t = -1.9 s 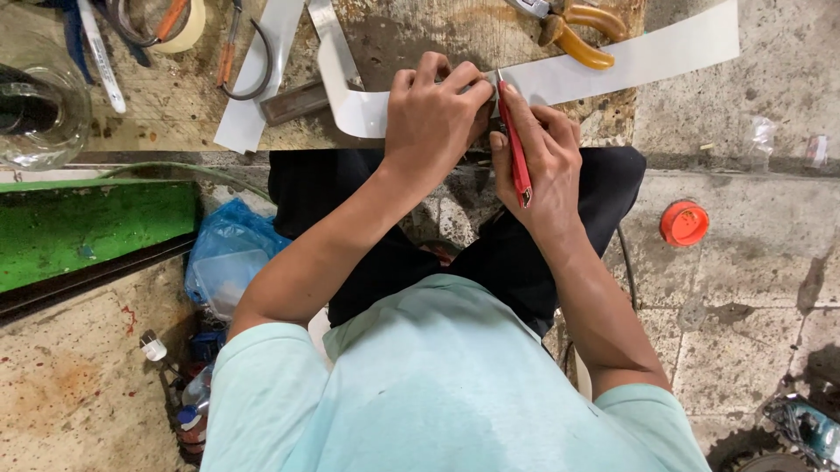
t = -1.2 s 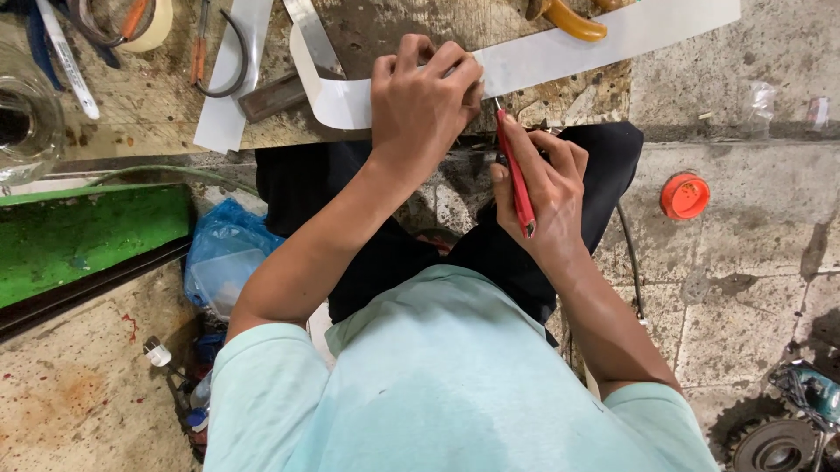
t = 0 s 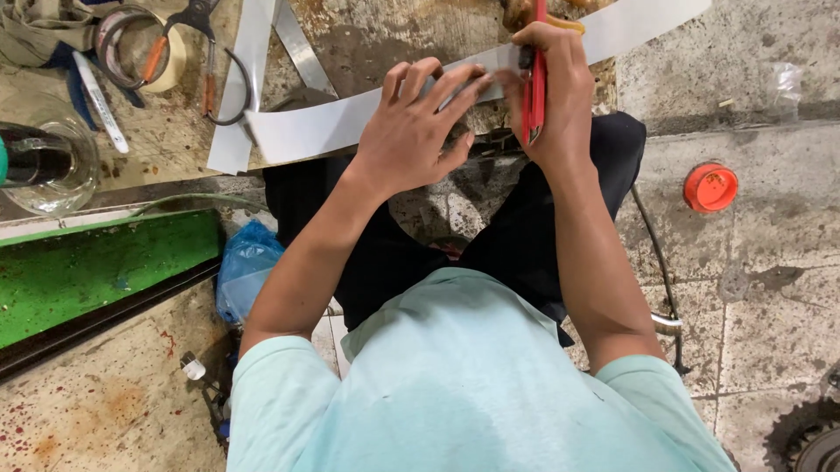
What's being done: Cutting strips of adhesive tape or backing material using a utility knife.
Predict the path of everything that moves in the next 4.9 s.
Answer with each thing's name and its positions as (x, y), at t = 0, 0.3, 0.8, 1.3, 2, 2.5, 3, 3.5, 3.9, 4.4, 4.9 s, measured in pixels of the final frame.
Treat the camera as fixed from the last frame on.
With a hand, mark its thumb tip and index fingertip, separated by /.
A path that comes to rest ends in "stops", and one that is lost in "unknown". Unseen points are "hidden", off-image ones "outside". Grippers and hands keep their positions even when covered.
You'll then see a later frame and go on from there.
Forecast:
red utility knife: (535, 68) (532, 69) (529, 70) (541, 98) (515, 122) (524, 157) (493, 104) (474, 63) (492, 46) (490, 58) (488, 60)
long white tape strip: (467, 79) (461, 79) (459, 78) (474, 74) (468, 73) (467, 75) (425, 93) (419, 94) (420, 96) (417, 99) (413, 100)
small flat metal template: (470, 94) (464, 84) (462, 86) (482, 74) (482, 78) (472, 90) (438, 96) (403, 102) (414, 104) (428, 106) (418, 103)
left hand: (467, 128)/(484, 72) (465, 131)/(475, 75) (465, 127)/(471, 78) (473, 83)/(468, 78) (465, 95)/(471, 62) (473, 81)/(466, 74) (409, 111)/(421, 85) (406, 117)/(416, 69) (456, 164)/(440, 91) (442, 147)/(438, 81) (433, 146)/(428, 86)
right hand: (493, 66)/(518, 36) (486, 82)/(527, 37) (483, 86)/(521, 42) (522, 85)/(533, 53) (495, 115)/(506, 76) (501, 153)/(516, 116) (484, 100)/(481, 47) (429, 94)/(461, 31) (459, 59)/(478, 11) (446, 98)/(475, 29) (438, 101)/(473, 32)

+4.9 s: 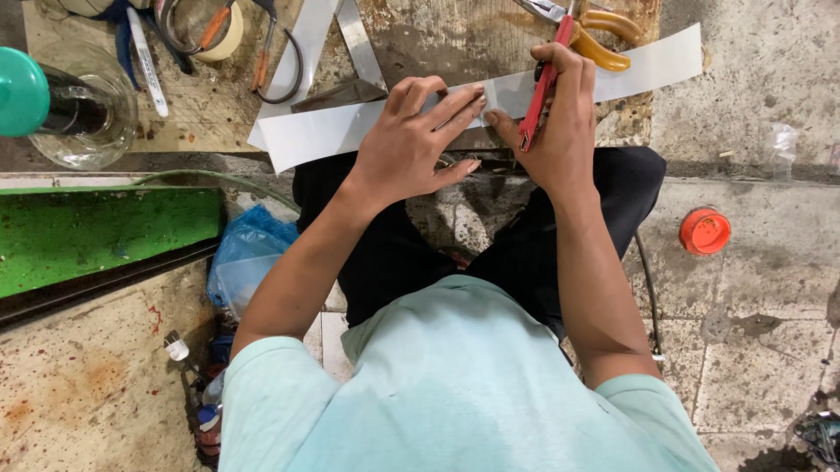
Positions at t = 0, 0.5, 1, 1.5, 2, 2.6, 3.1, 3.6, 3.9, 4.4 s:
red utility knife: (546, 79) (546, 78) (545, 80) (548, 124) (521, 138) (511, 156) (515, 182) (547, 138) (545, 81) (587, 71)
small flat metal template: (467, 110) (470, 106) (469, 106) (478, 102) (487, 98) (485, 106) (480, 111) (466, 103) (463, 105) hidden
left hand: (474, 154)/(480, 96) (472, 154)/(483, 97) (468, 148)/(480, 99) (479, 95)/(470, 93) (477, 107)/(478, 86) (482, 105)/(473, 88) (480, 109)/(480, 90) (479, 108)/(481, 90) (464, 122)/(478, 92) (488, 160)/(510, 93)
right hand: (488, 111)/(540, 50) (489, 109)/(540, 49) (489, 107)/(541, 51) (547, 117)/(555, 77) (503, 130)/(517, 94) (499, 154)/(506, 111) (506, 181)/(515, 139) (515, 149)/(541, 109) (494, 91)/(539, 48) (567, 73)/(575, 35)

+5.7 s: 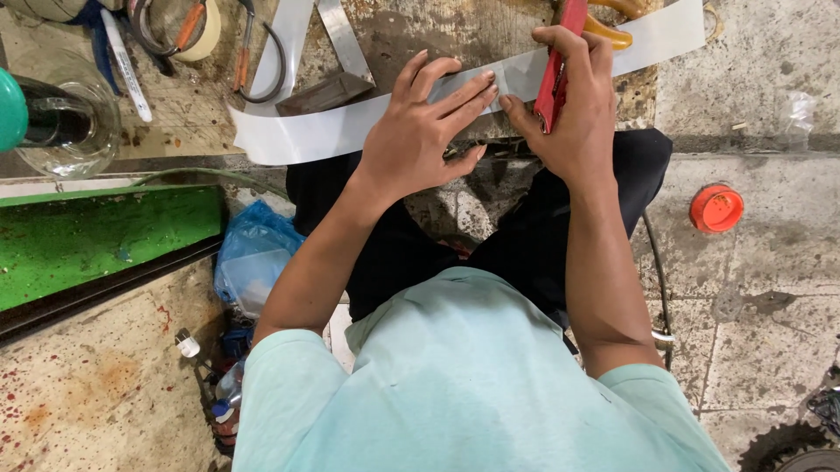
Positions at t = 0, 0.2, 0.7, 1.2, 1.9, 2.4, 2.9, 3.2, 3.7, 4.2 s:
red utility knife: (559, 60) (558, 61) (558, 61) (560, 121) (528, 130) (538, 174) (551, 78) (539, 55) (550, 56) (557, 58)
long white tape strip: (449, 100) (450, 100) (448, 95) (448, 92) (454, 95) (452, 91) (423, 106) (415, 108) (421, 109) (428, 108)
small flat metal template: (480, 92) (481, 92) (485, 86) (488, 87) (491, 88) (490, 95) (450, 109) (460, 77) (466, 85) (470, 97)
left hand: (481, 139)/(494, 85) (478, 137)/(493, 84) (491, 96)/(487, 88) (490, 83)/(485, 77) (491, 89)/(486, 77) (489, 85)/(487, 77) (467, 106)/(466, 94) (448, 106)/(462, 76) (475, 132)/(481, 84) (464, 136)/(468, 92)
right hand: (509, 98)/(541, 33) (508, 100)/(539, 35) (507, 96)/(540, 32) (555, 117)/(567, 74) (516, 129)/(526, 82) (528, 174)/(539, 133) (501, 100)/(540, 47) (492, 88)/(533, 24) (489, 89)/(548, 17) (493, 81)/(549, 8)

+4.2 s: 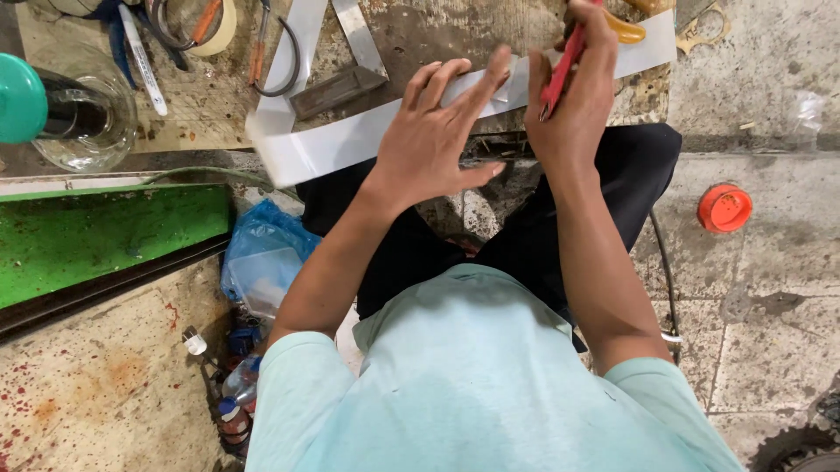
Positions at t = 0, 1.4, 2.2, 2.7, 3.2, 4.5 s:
red utility knife: (568, 55) (559, 62) (591, 75) (538, 128) (527, 135) (568, 54)
long white tape strip: (438, 105) (441, 107) (440, 105) (436, 106) (432, 107) (418, 112)
left hand: (474, 133)/(479, 89) (486, 151)/(495, 90) (496, 99)/(492, 90) (493, 91)/(485, 80) (491, 91)/(486, 77) (483, 127)/(505, 109)
right hand: (503, 78)/(561, 5) (501, 97)/(565, 21) (566, 87)/(586, 40) (529, 121)/(533, 82) (517, 133)/(526, 88) (504, 49)/(581, 11)

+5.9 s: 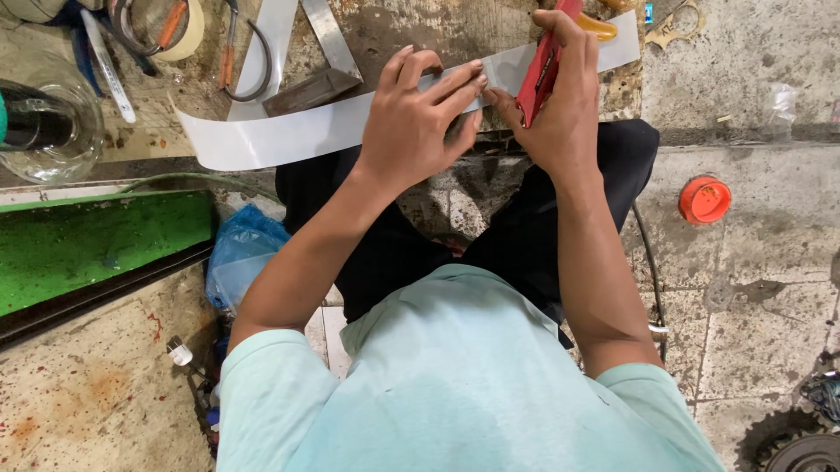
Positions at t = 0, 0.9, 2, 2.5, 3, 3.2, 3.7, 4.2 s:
red utility knife: (543, 60) (526, 119) (525, 166) (549, 72) (567, 41) (575, 43) (583, 49) (562, 52)
small flat metal template: (465, 89) (482, 82) hidden (484, 70) (473, 81) (484, 73) (485, 80) (476, 79)
left hand: (476, 107)/(477, 75) (476, 86)/(475, 70) (476, 83)/(471, 74) (474, 94)/(483, 58) (479, 114)/(479, 100) (482, 125)/(493, 83) (484, 134)/(500, 67) (480, 138)/(488, 77)
right hand: (487, 86)/(541, 16) (516, 113)/(521, 75) (512, 167)/(522, 128) (505, 90)/(536, 51) (503, 64)/(568, 6) (514, 63)/(578, 7) (525, 86)/(584, 14) (500, 91)/(560, 20)

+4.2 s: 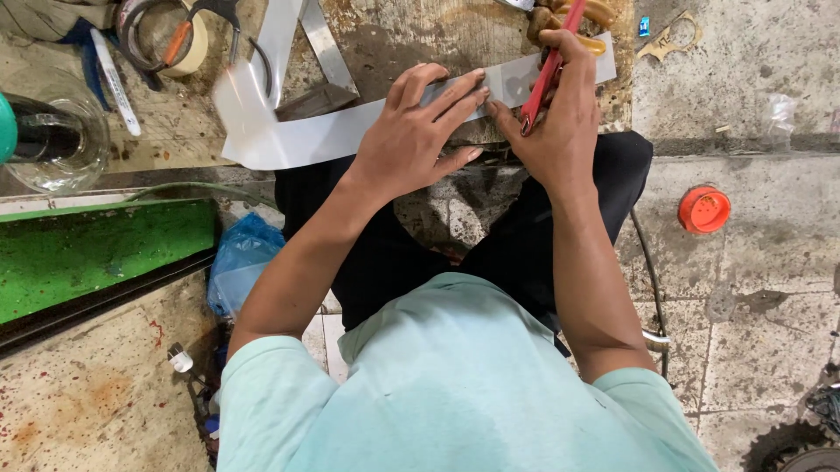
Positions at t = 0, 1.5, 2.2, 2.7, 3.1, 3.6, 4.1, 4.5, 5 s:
red utility knife: (551, 66) (559, 88) (531, 126) (525, 135) (532, 167) (541, 126) (509, 71) (512, 66) (539, 61)
long white tape strip: (383, 123) (381, 116) (394, 115) (394, 111) (393, 108) (369, 117) (347, 131) (347, 128) (354, 125)
left hand: (474, 148)/(481, 90) (484, 142)/(481, 85) (484, 97)/(458, 74) (481, 107)/(472, 98) (478, 104)/(476, 98) (459, 109)/(456, 93) (427, 111)/(455, 78) (420, 110)/(454, 77) (451, 158)/(475, 104)
right hand: (492, 103)/(548, 36) (552, 104)/(553, 53) (517, 122)/(524, 87) (513, 132)/(519, 92) (522, 168)/(530, 131) (512, 137)/(531, 97) (465, 97)/(501, 48) (458, 104)/(503, 40) (493, 77)/(529, 33)

